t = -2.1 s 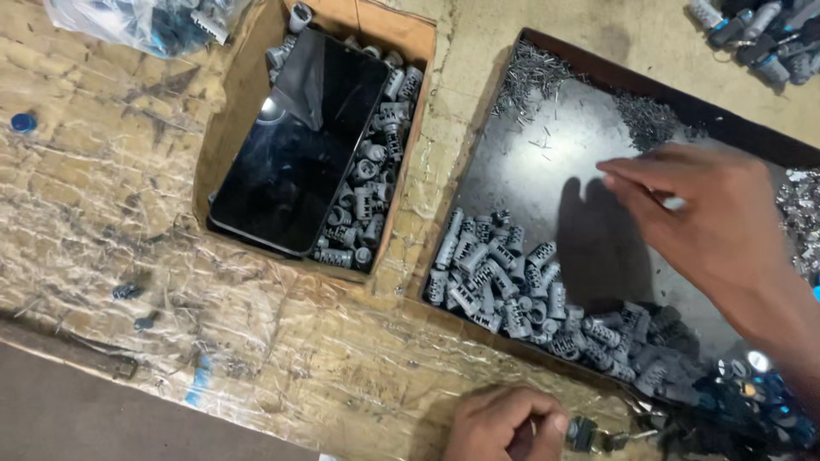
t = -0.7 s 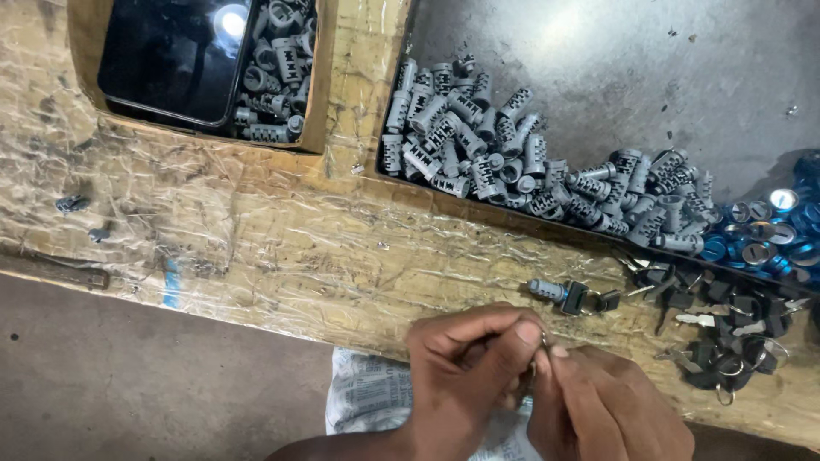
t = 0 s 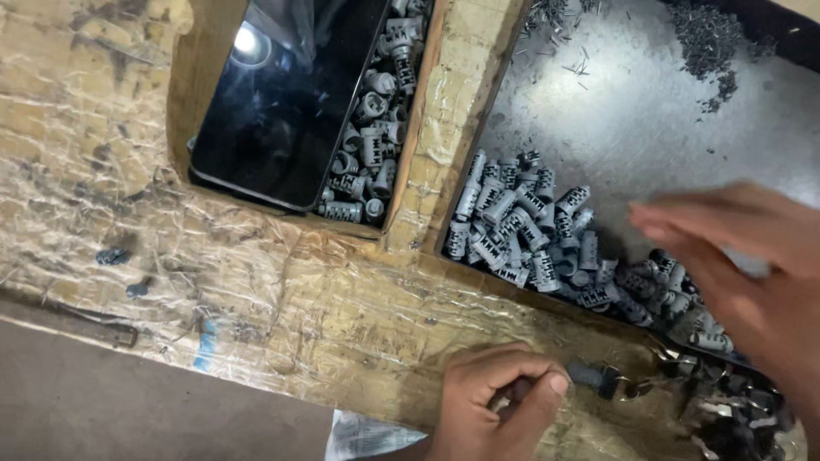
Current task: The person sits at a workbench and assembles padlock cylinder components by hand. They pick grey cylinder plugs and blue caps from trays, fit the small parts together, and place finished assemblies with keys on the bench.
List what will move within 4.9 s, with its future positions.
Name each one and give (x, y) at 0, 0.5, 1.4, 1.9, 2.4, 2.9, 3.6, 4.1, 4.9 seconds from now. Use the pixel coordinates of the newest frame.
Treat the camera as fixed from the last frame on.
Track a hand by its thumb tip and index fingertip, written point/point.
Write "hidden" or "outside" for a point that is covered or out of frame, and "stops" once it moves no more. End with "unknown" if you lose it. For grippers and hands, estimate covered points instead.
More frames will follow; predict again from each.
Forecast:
black keys on a ring with a blue-capped cylinder: (606, 380) (606, 380) (606, 380) (606, 380) (606, 380) (606, 380) (606, 380) (606, 380) (718, 440)
grey cylinder plug: hidden (641, 271) (599, 442) outside (529, 364) (533, 373) outside (560, 439) (494, 408)
blue lock cap: hidden hidden hidden outside outside (740, 239) outside (576, 443) (513, 412)
small metal lock shutter: (566, 384) (563, 356) hidden hidden hidden hidden hidden hidden hidden
left hand: (560, 380)/(559, 382) (558, 349)/(571, 366) (604, 457)/(585, 455) outside (527, 367)/(526, 360) (529, 372)/(526, 360) (612, 460)/(603, 452) outside (505, 410)/(499, 392)
right hand: (642, 241)/(632, 215) (652, 290)/(641, 251) (595, 456)/(620, 431) (556, 454)/(605, 454) outside (783, 234)/(792, 231) (621, 453)/(637, 439) outside (708, 450)/(712, 423)

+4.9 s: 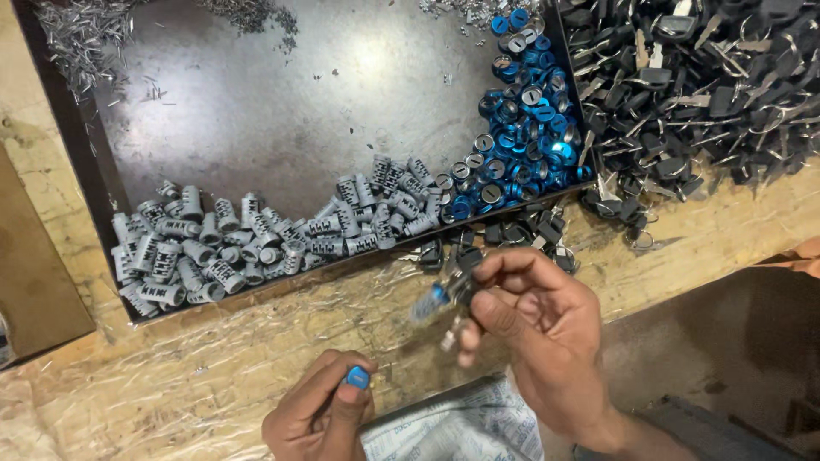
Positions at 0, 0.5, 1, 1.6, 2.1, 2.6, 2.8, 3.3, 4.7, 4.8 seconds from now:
black keys on a ring with a blue-capped cylinder: (456, 292) (418, 367) (396, 365) (428, 356) hidden hidden hidden hidden hidden hidden
grey cylinder plug: (355, 382) (393, 394) (371, 401) hidden hidden hidden hidden hidden hidden hidden
blue lock cap: (357, 376) (394, 394) (365, 401) hidden hidden hidden hidden hidden hidden hidden
left hand: (357, 378)/(363, 363) (396, 398)/(402, 381) (379, 397)/(374, 375) (383, 371)/(393, 421) (353, 331)/(356, 378) (357, 296)/(374, 325) (398, 324)/(424, 321) (380, 315)/(382, 309) (390, 365)/(405, 368) (397, 370)/(410, 375)
right hand: (472, 301)/(468, 277) (430, 386)/(450, 389) (424, 376)/(446, 384) (453, 371)/(442, 356) (502, 14)/(507, 6) (452, 103)/(461, 97) (494, 339)/(470, 321) (384, 90)/(384, 74) (487, 341)/(481, 330) (493, 338)/(490, 332)

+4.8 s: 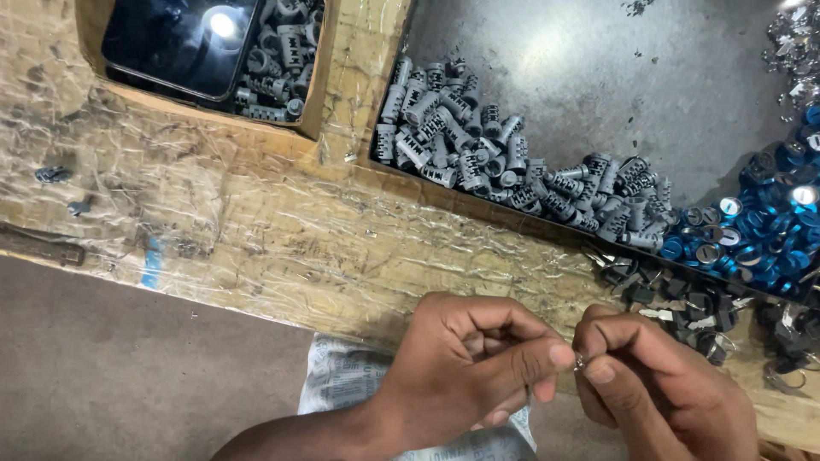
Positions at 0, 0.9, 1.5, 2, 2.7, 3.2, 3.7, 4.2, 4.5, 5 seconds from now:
small metal lock shutter: (578, 364) hidden hidden hidden hidden hidden (562, 342) (531, 329) (530, 317) hidden
thin metal pin: hidden hidden hidden hidden (566, 9) (569, 196) (571, 353) hidden hidden hidden
left hand: (559, 354)/(558, 364) (503, 289)/(499, 285) (524, 298)/(515, 298) (512, 288)/(508, 280) (508, 283)/(500, 278) (489, 284)/(486, 293) (538, 334)/(553, 334) (529, 332)/(540, 335) (517, 310)/(525, 309) (503, 304)/(501, 304)
right hand: (598, 375)/(592, 368) (573, 53)/(561, 33) outside outside outside/(571, 6) (627, 151)/(630, 146) (559, 356)/(580, 365) (554, 366)/(549, 337) (556, 355)/(543, 319) (522, 108)/(539, 77)

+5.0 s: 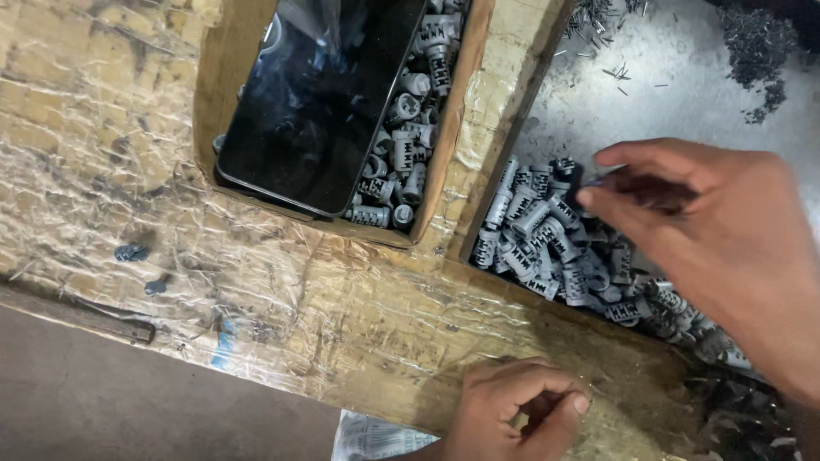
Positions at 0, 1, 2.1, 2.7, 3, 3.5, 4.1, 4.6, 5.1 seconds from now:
grey cylinder plug: (602, 183) (619, 431) (613, 437) (589, 399) (587, 394) (585, 397) (578, 455) outside (574, 431)
blue and silver lock cap: hidden hidden hidden hidden (799, 225) outside stops
blue lock cap: hidden hidden hidden hidden hidden (770, 346) outside outside (580, 432)
left hand: (576, 400)/(573, 399) (627, 449)/(620, 455) (630, 444)/(615, 426) (591, 403)/(580, 394) (586, 399)/(577, 390) (589, 402)/(586, 390) outside outside (594, 435)/(578, 411)
right hand: (614, 199)/(632, 165) (617, 445)/(639, 427) (581, 442)/(621, 440) outside outside (772, 373)/(773, 359) outside outside outside

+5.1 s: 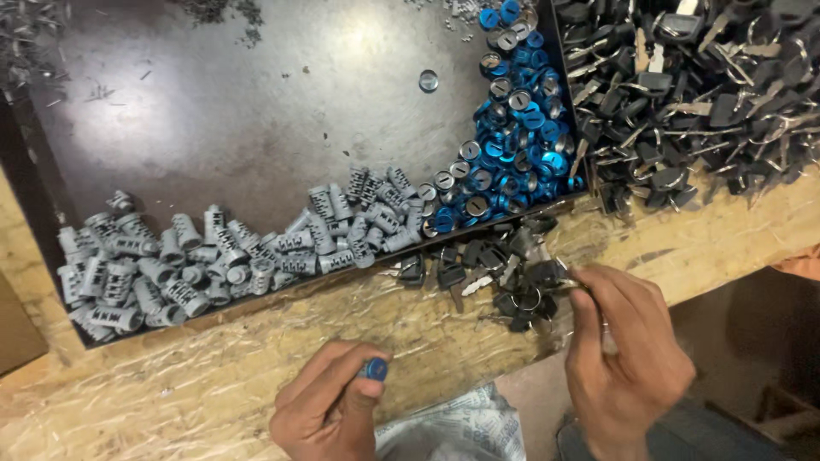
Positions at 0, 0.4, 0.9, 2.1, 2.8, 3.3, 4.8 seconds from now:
grey cylinder plug: (369, 373) (404, 352) (386, 349) (359, 399) hidden hidden hidden
blue lock cap: (375, 369) (408, 349) (389, 344) (364, 395) hidden hidden hidden
black-headed keys on a ring: (551, 274) (512, 272) (570, 287) (404, 368) hidden hidden hidden
left hand: (381, 364)/(375, 350) (410, 354)/(410, 343) (384, 349)/(397, 334) (356, 400)/(357, 377) (328, 333)/(335, 355) (348, 336)/(337, 378) (349, 335)/(355, 340)
right hand: (582, 275)/(592, 263) (529, 260)/(541, 239) (549, 289)/(533, 262) (414, 371)/(422, 350) outside outside/(444, 1) (377, 48)/(376, 56)

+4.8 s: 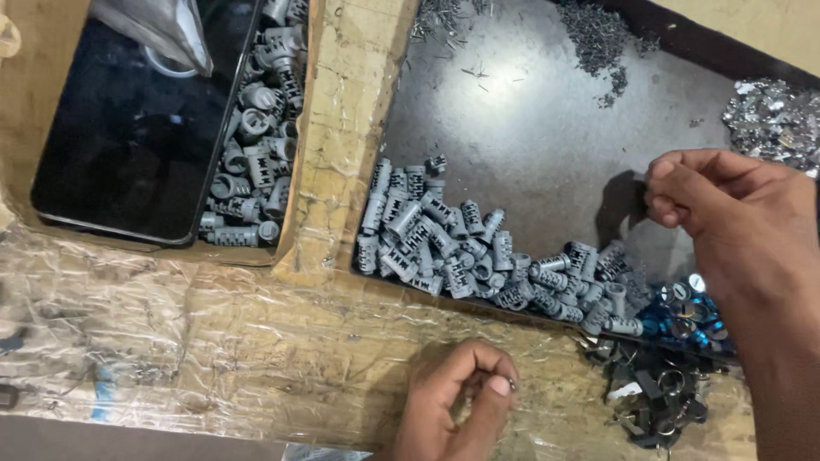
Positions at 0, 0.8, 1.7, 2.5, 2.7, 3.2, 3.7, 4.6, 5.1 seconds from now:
small metal lock shutter: (512, 383) hidden (567, 425) hidden hidden hidden hidden (547, 424) (527, 392)
left hand: (502, 378)/(503, 385) (492, 361)/(491, 367) outside (500, 382)/(497, 386) (508, 379)/(501, 381) (507, 370)/(502, 375) (495, 351)/(494, 360) (529, 420)/(543, 420) (520, 405)/(525, 409)
right hand: (660, 166)/(650, 169) (661, 255)/(662, 268) (594, 422)/(592, 406) (615, 127)/(620, 112) (588, 110)/(586, 95) (553, 97)/(542, 86) (533, 88)/(529, 79) (544, 420)/(566, 435) (559, 419)/(554, 400)

